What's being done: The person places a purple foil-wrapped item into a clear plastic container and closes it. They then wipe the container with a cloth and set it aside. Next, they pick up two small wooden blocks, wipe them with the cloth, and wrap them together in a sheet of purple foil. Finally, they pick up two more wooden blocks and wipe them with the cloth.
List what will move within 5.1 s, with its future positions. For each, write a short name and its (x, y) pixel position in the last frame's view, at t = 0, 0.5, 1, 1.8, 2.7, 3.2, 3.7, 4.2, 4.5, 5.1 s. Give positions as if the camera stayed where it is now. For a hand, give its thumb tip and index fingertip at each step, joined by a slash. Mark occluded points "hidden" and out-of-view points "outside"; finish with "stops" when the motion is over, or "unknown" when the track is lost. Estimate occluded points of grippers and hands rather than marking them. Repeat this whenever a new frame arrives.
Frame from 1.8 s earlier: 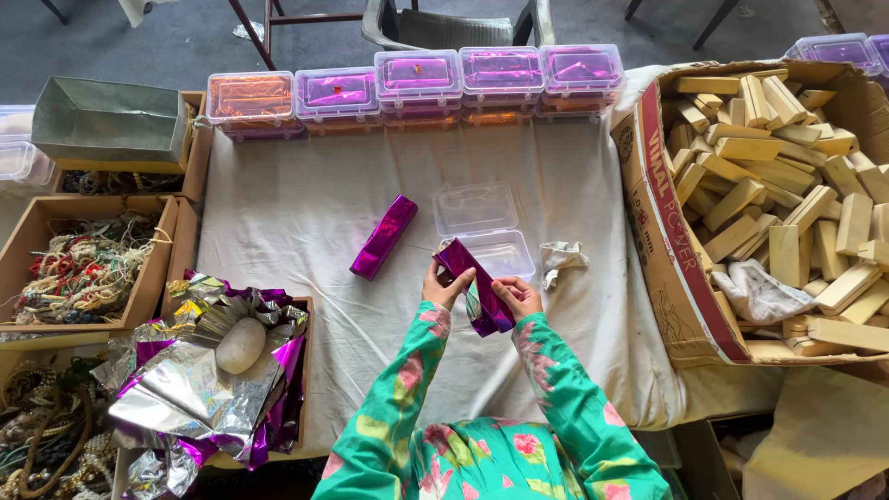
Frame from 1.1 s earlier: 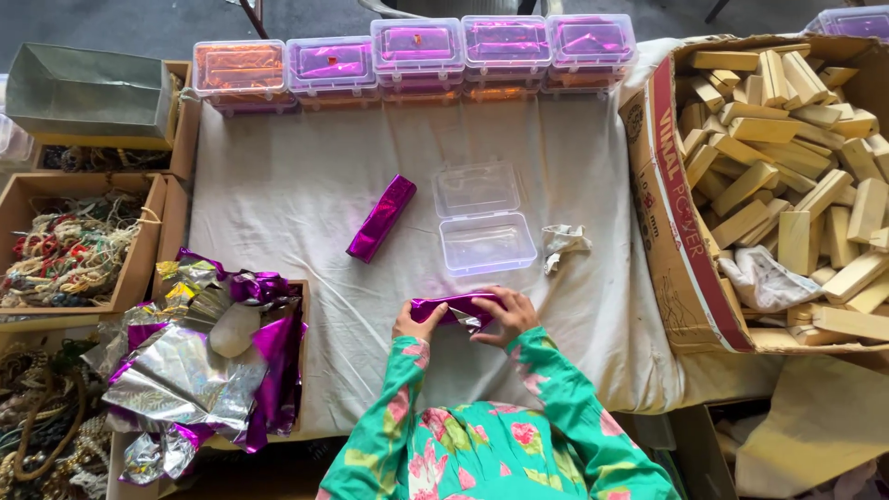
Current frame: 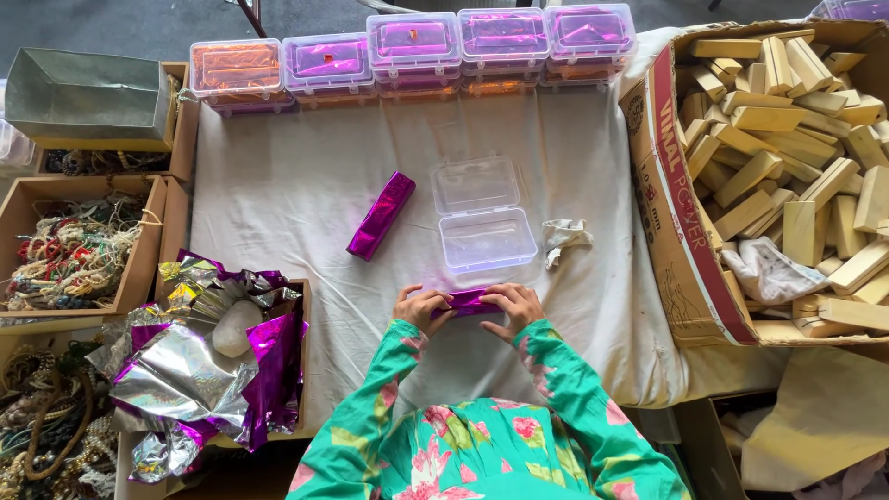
purple foil-wrapped bundle: (468, 301) (464, 301) (460, 298) (467, 301) (500, 250) stops
clear plastic container with hinged lid: (486, 239) (486, 239) (486, 239) (486, 239) (486, 239) (486, 239) (492, 243) (493, 242) (491, 242) (497, 221)
left hand: (453, 312)/(446, 309) (447, 307)/(456, 295) (453, 325)/(456, 294) (444, 315)/(457, 276) (481, 270)/(480, 244) (480, 263)/(477, 248) (475, 288)/(476, 241) (475, 261)/(469, 236) (456, 256)/(459, 249) (434, 235)/(425, 210)
right hand: (483, 325)/(482, 298) (481, 297)/(485, 292) (466, 325)/(466, 291) (478, 316)/(469, 287) (514, 264)/(508, 230) (508, 248)/(508, 228) (527, 247)/(513, 231) (538, 257)/(513, 231) (514, 268)/(519, 238) (518, 274)/(528, 227)

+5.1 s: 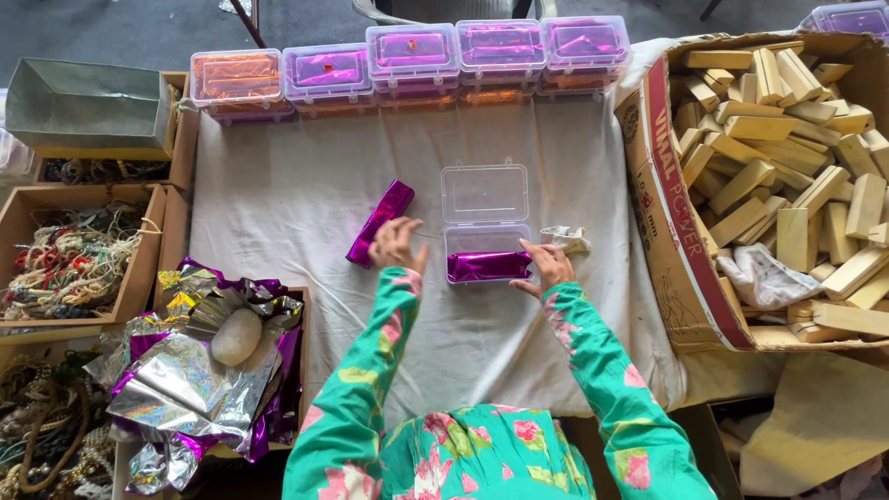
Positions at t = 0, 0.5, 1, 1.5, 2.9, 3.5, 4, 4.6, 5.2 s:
purple foil-wrapped bundle: (381, 221) (389, 216) (488, 213) (503, 235) (484, 255) (483, 241) stops
left hand: (427, 246)/(418, 222) (397, 239)/(373, 225) (478, 242)/(472, 213) (492, 244)/(498, 233) (474, 244)/(463, 229) (468, 241)/(448, 236) (455, 236)/(446, 237) (461, 246)/(458, 239) (450, 246)/(449, 233)
right hand: (512, 285)/(521, 239) (511, 285)/(522, 247) (507, 284)/(519, 248) (535, 246)/(537, 231) (503, 263)/(505, 253) (498, 242)/(499, 228) (493, 237)/(498, 227) (518, 245)/(518, 238) (533, 232)/(530, 204)

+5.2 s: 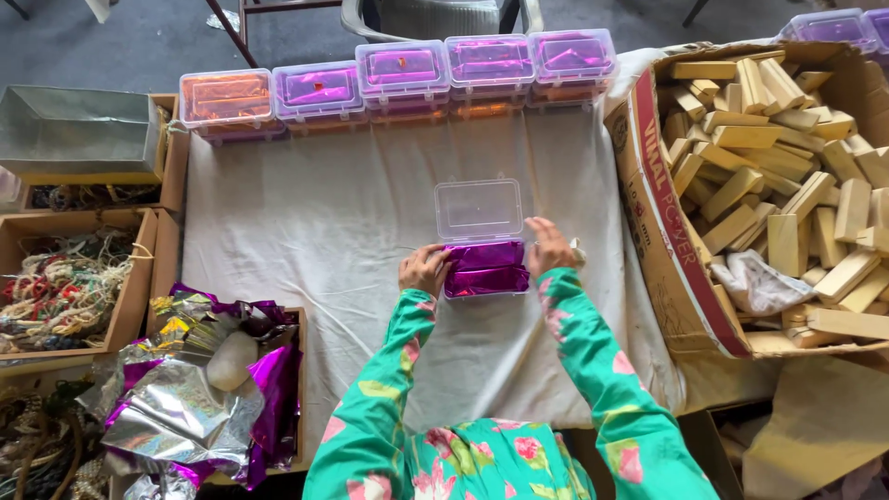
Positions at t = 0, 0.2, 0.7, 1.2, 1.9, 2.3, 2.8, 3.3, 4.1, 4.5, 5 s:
clear plastic container with hinged lid: (485, 265) (486, 263) (480, 259) (486, 260) (489, 274) (493, 274) (490, 275) (482, 279) (480, 282) stops
small crumpled white cloth: (576, 253) (576, 253) (576, 253) (576, 253) (576, 253) (576, 253) (550, 252) (506, 258) (457, 297) (467, 283) (478, 282)
left hand: (450, 262)/(448, 249) (450, 258)/(447, 253) (464, 264)/(460, 252) (456, 271)/(453, 256) (459, 282)/(434, 257) (468, 313)/(465, 278) (475, 329)/(465, 278) (468, 297)/(456, 280) (461, 308)/(435, 269) (465, 310)/(437, 269) (469, 311)/(437, 269)
right hand: (532, 245)/(528, 218) (528, 235)/(538, 215) (523, 241)/(529, 210) (539, 228)/(529, 232) (508, 269)/(512, 249) (488, 301)/(501, 264) (546, 259)/(564, 227) (510, 268)/(496, 253) (462, 315)/(456, 288) (471, 298)/(460, 275) (489, 282)/(481, 268)

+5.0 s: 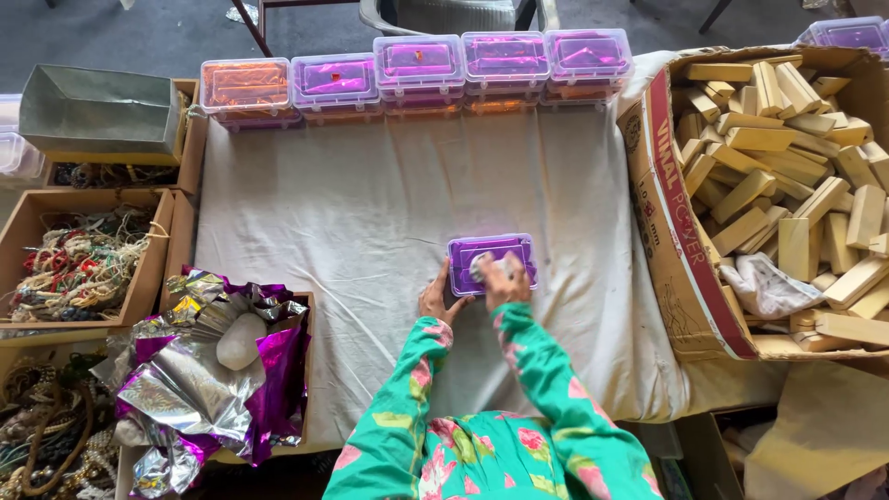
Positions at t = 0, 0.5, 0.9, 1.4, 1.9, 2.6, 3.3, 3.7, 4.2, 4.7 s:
small crumpled white cloth: (485, 264) (467, 266) (508, 254) (462, 249) (508, 264) (479, 276) (459, 253) (463, 276) (471, 265) (503, 234)
right hand: (495, 271)/(488, 256) (484, 273)/(472, 262) (521, 263)/(510, 249) (460, 260)/(460, 251) (509, 277)/(504, 269) (486, 290)/(480, 281) (459, 286)/(457, 262) (464, 309)/(458, 281) (472, 288)/(462, 272) (499, 259)/(499, 238)

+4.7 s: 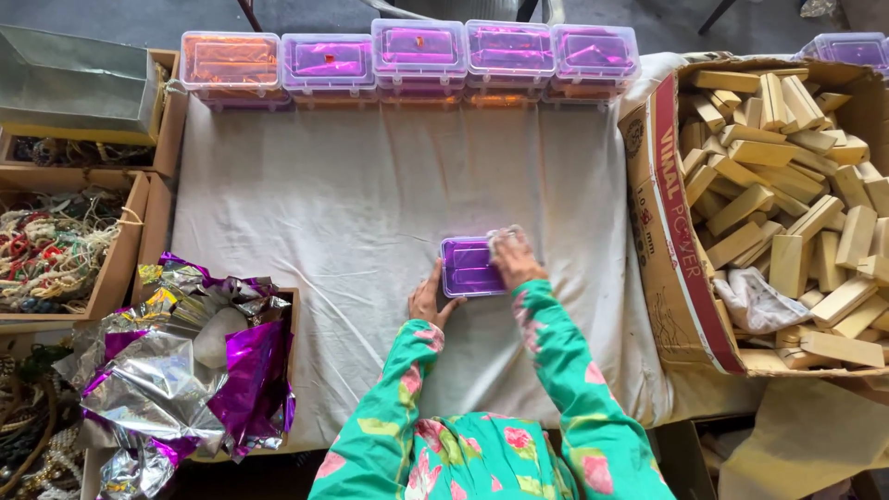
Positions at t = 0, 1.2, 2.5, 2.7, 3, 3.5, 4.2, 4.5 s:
purple foil-wrapped bundle: (474, 257) (474, 257) (474, 257) (474, 257) (474, 257) (474, 257) (474, 257) (494, 273)
small crumpled white cloth: (503, 237) (499, 264) (497, 249) (462, 267) (501, 255) (514, 266) (519, 266) (525, 266)
left hand: (464, 302)/(436, 260) (467, 302)/(438, 260) (468, 302)/(438, 260) (460, 305)/(437, 261) (466, 302)/(438, 261) (467, 301)/(429, 260) (457, 285)/(431, 265) (460, 287)/(440, 274)
right hand: (494, 259)/(496, 238) (498, 275)/(491, 264) (508, 258)/(496, 236) (466, 285)/(453, 271) (509, 261)/(499, 250) (520, 281)/(506, 266) (528, 275)/(519, 261) (530, 273)/(528, 257)

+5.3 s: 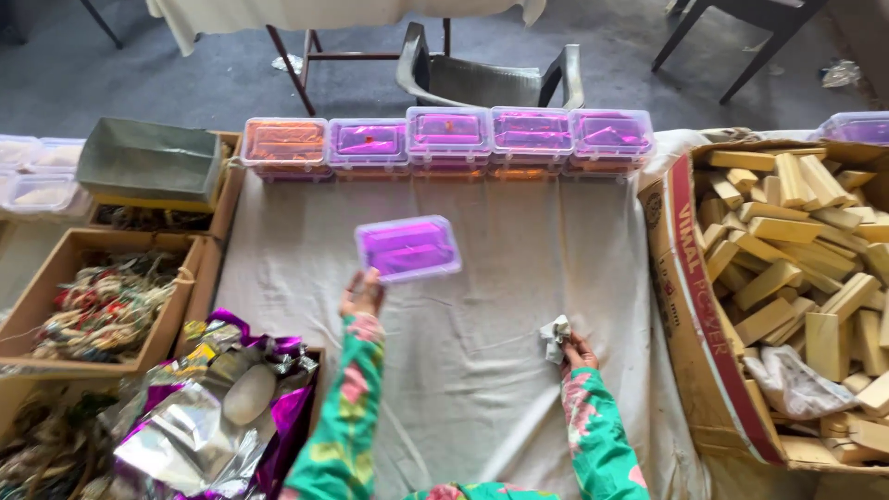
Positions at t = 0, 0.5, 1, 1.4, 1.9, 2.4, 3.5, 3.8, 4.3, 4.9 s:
purple foil-wrapped bundle: (411, 260) (357, 159) (361, 141) stops
purple foil-wrapped bundle: (407, 237) (355, 139) (362, 123) stops
clear plastic container with hinged lid: (408, 249) (356, 151) (356, 139) (358, 132) stops
small crumpled white cloth: (556, 337) (549, 341) (550, 347) (552, 344) (548, 335) (504, 363) (503, 353) (501, 353) (500, 354) (486, 378)
small wooden blocks: hidden hidden hidden hidden hidden hidden (773, 318) (787, 295) (793, 289) (490, 328)
left hand: (373, 273)/(357, 273) (318, 162)/(311, 163) (351, 167)/(328, 155) (385, 190)/(350, 145) (465, 321)/(447, 276) (491, 363)/(514, 369) (500, 360)/(503, 352) (499, 361)/(502, 353) (498, 360)/(501, 352) (481, 382)/(485, 375)
right hand: (565, 339)/(567, 326) (560, 344)/(563, 331) (560, 351)/(562, 338) (564, 348)/(566, 336) (559, 337)/(558, 325) (520, 366)/(522, 350) (791, 320)/(799, 325) (758, 308)/(792, 302) (771, 306)/(823, 295) (508, 331)/(497, 309)

